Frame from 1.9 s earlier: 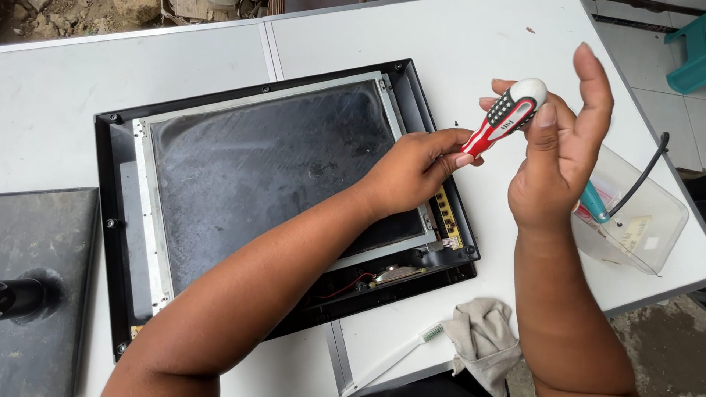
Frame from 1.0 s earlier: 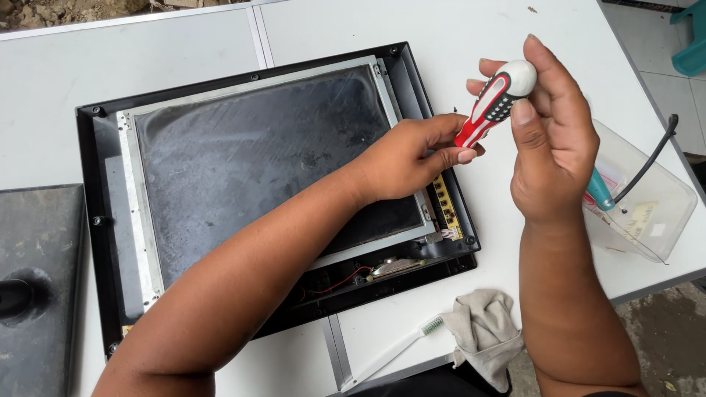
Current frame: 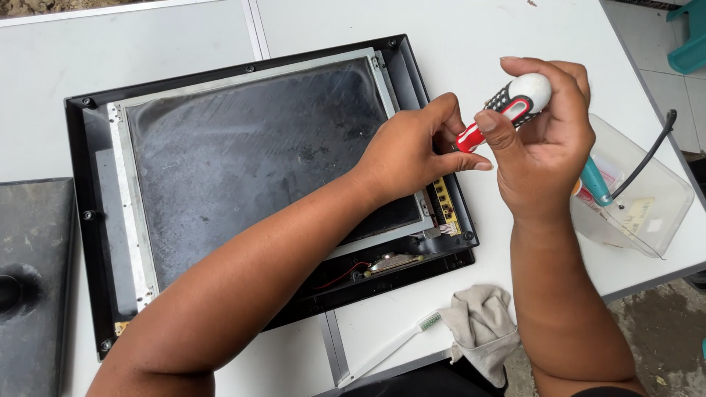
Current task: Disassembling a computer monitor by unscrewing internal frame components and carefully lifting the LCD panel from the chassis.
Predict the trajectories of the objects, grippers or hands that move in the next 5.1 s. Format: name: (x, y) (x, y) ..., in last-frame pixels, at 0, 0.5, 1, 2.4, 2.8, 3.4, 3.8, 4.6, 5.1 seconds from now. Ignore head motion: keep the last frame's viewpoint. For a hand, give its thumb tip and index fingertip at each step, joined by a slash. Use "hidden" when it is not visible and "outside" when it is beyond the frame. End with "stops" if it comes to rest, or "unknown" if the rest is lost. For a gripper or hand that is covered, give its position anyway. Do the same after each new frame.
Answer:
screwdriver with stars-and-stripes handle: (493, 120) (488, 116) (489, 108) (494, 110) (493, 104) (499, 117) stops
left hand: (489, 167)/(459, 139) (486, 160)/(451, 133) (481, 154)/(475, 127) (485, 141)/(475, 110) (469, 129)/(485, 98) (488, 156)/(481, 123) (487, 162)/(490, 128) (475, 153)/(472, 142) (473, 143)/(475, 116)
right hand: (494, 108)/(518, 55) (473, 112)/(530, 47) (492, 106)/(573, 31) (483, 108)/(539, 53) (518, 103)/(574, 35) (470, 119)/(528, 74) (465, 112)/(504, 74) (504, 128)/(515, 71) (473, 130)/(524, 75)

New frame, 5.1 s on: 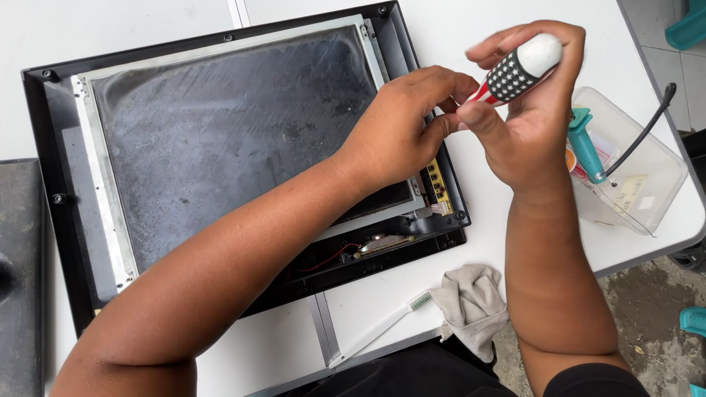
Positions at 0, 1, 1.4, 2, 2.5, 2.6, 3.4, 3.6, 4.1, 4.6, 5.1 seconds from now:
screwdriver with stars-and-stripes handle: (499, 86) (503, 104) (493, 96) (512, 97) (502, 99) (496, 95) (484, 99) (484, 86) (498, 97) (488, 89) (502, 90)
left hand: (469, 117)/(472, 86) (492, 152)/(476, 112) (469, 128)/(486, 106) (493, 140)/(503, 94) (493, 136)/(492, 93) (489, 131)/(482, 102) (477, 134)/(477, 104) (465, 114)/(484, 104) (467, 117)/(483, 108) (480, 129)/(481, 103) (489, 126)/(496, 85)
right hand: (470, 100)/(527, 38) (487, 73)/(550, 55) (511, 95)/(544, 21) (517, 59)/(565, 34) (489, 70)/(557, 32) (491, 70)/(558, 40) (507, 97)/(551, 42) (530, 79)/(555, 26) (527, 103)/(539, 42) (480, 63)/(519, 39) (487, 63)/(552, 29)

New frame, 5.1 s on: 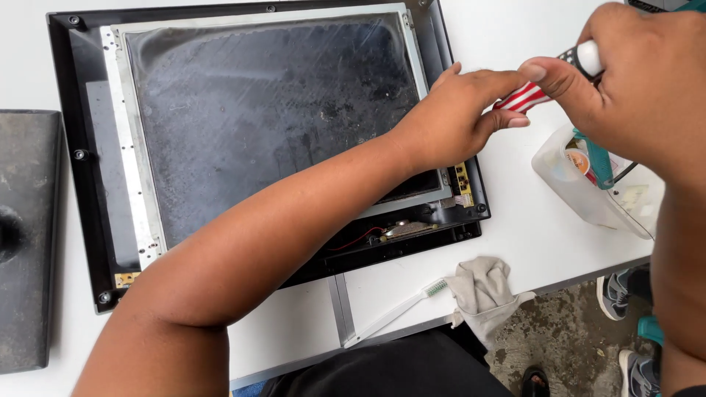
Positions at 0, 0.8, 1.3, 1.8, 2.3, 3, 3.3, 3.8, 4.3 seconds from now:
screwdriver with stars-and-stripes handle: (538, 88) (523, 89) (531, 79) (527, 81) (534, 92) outside outside (474, 3) (479, 8)
left hand: (524, 121)/(533, 83) (491, 144)/(503, 110) (500, 113)/(502, 101) (484, 117)/(502, 107) (509, 118)/(522, 97) (471, 31)/(474, 20) (472, 34)/(471, 18) (473, 43)/(470, 21) (472, 47)/(474, 22)
right hand: (528, 61)/(590, 36) (498, 112)/(554, 67) (527, 97)/(554, 47) (522, 102)/(558, 48) (529, 108)/(551, 67) (507, 130)/(498, 116) (481, 168)/(466, 133) (478, 179)/(462, 140) (458, 175)/(460, 135)

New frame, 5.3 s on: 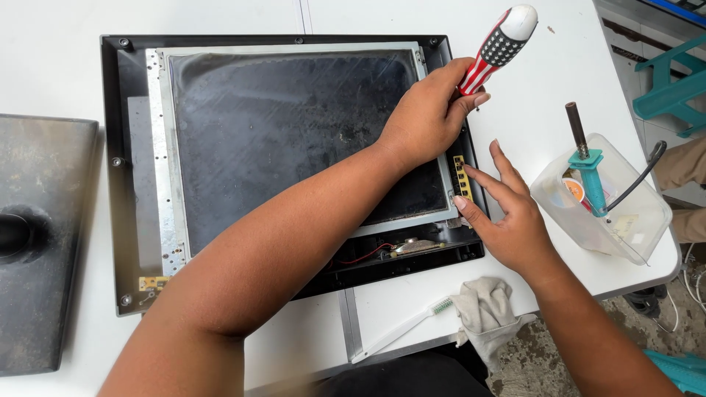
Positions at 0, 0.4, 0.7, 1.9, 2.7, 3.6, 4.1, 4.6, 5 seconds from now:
screwdriver with stars-and-stripes handle: (489, 62) (492, 68) (496, 72) (501, 84) (503, 85) (502, 87) (503, 87) (501, 87) (525, 92)
left hand: (481, 94)/(482, 76) (482, 98)/(485, 82) (484, 101)/(486, 89) (485, 109)/(489, 89) (486, 111)/(492, 90) (484, 112)/(489, 89) (485, 114)/(492, 93) (485, 112)/(489, 86) (506, 110)/(519, 77)
right hand: (462, 199)/(465, 164) (459, 197)/(464, 160) (459, 194)/(465, 155) (458, 198)/(464, 163) (458, 197)/(463, 159) (475, 183)/(459, 166) (456, 190)/(454, 159) (464, 212)/(460, 183) (464, 220)/(461, 187)

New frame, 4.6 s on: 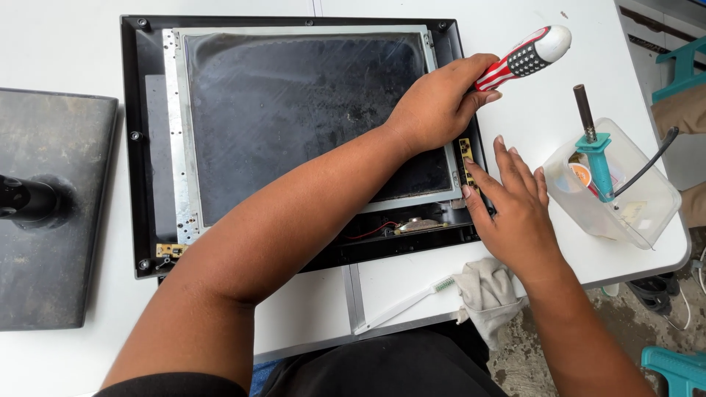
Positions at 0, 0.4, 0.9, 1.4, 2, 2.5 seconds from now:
screwdriver with stars-and-stripes handle: (509, 67) (531, 70) (350, 80) (176, 120) (302, 249) (139, 195)
metal-framed LCD panel: (311, 122) (311, 122) (311, 122) (311, 122) (310, 110) (315, 106)
left hand: (493, 92)/(497, 66) (512, 88)/(526, 55) (352, 149)/(363, 96) (198, 154)/(189, 123) (256, 210)/(273, 192) (133, 171)/(125, 138)
right hand: (468, 193)/(465, 164) (468, 201)/(467, 169) (449, 233)/(473, 162) (390, 217)/(375, 165) (397, 199)/(393, 162) (407, 196)/(406, 157)

